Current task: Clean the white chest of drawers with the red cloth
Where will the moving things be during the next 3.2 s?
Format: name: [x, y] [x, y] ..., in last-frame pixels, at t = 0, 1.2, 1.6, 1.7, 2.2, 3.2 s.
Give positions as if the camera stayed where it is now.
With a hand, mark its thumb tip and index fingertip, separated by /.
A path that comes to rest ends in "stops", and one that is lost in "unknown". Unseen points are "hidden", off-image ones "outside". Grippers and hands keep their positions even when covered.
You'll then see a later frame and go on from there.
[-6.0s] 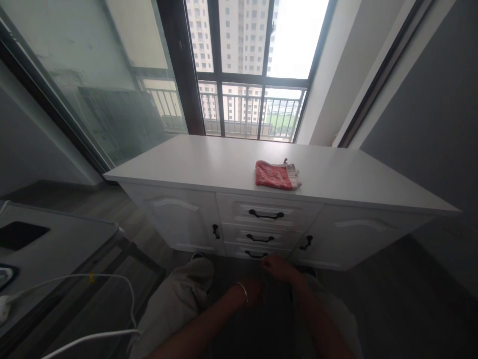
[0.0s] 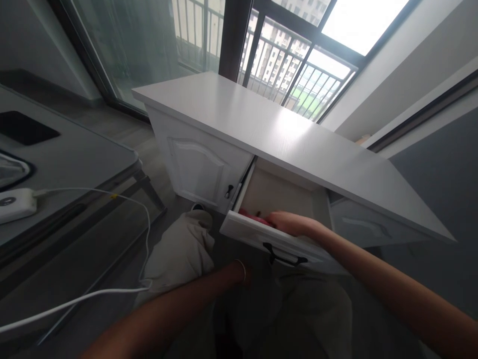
red cloth: [256, 218] hidden hidden [323, 230] [395, 319] [360, 292]
white drawer with black handle: [282, 251] [282, 251] [282, 251] [282, 251] [287, 251] [287, 189]
left hand: [247, 290]/[248, 281] [250, 286]/[251, 273] [255, 285]/[255, 275] [261, 283]/[261, 275] [286, 266]/[285, 256] [280, 211]/[279, 205]

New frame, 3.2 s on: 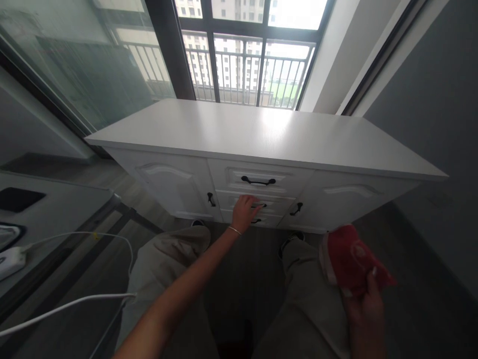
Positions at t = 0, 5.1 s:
red cloth: [353, 261] [281, 236]
left hand: [257, 203]/[257, 198] [240, 342]/[251, 335]
right hand: [363, 265]/[360, 258] [289, 236]/[284, 237]

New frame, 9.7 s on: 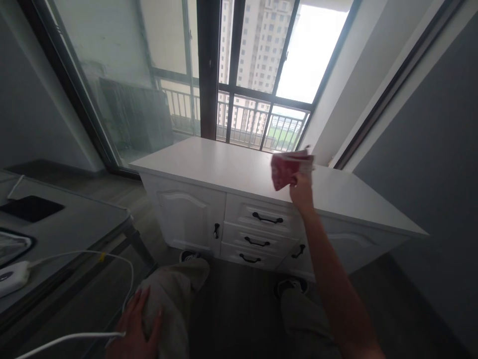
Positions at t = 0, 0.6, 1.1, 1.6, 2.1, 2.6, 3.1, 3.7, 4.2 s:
red cloth: [289, 168] [273, 183] stops
left hand: [158, 309]/[146, 291] [158, 309]/[144, 289] [149, 312]/[138, 290] [176, 293]/[166, 275] [181, 276]/[174, 265] [194, 273]/[190, 261] [190, 278]/[186, 263] [198, 283]/[199, 265] [220, 286]/[222, 265]
right hand: [293, 185]/[289, 181] [259, 205]/[265, 184] [261, 206]/[267, 184] [262, 207]/[270, 185] [262, 207]/[269, 185] [262, 205]/[269, 185] [265, 207]/[270, 186] stops

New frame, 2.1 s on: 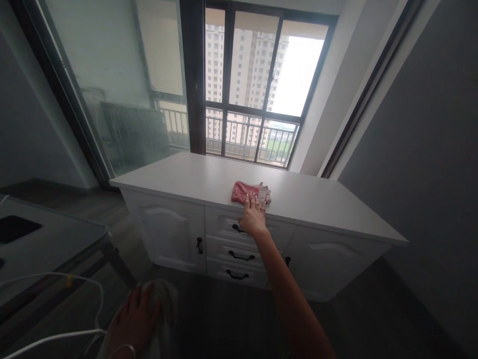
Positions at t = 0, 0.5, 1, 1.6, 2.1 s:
left hand: [154, 298]/[148, 286] [169, 294]/[167, 280] [164, 299]/[163, 282] [172, 305]/[176, 284] [195, 308]/[201, 284]

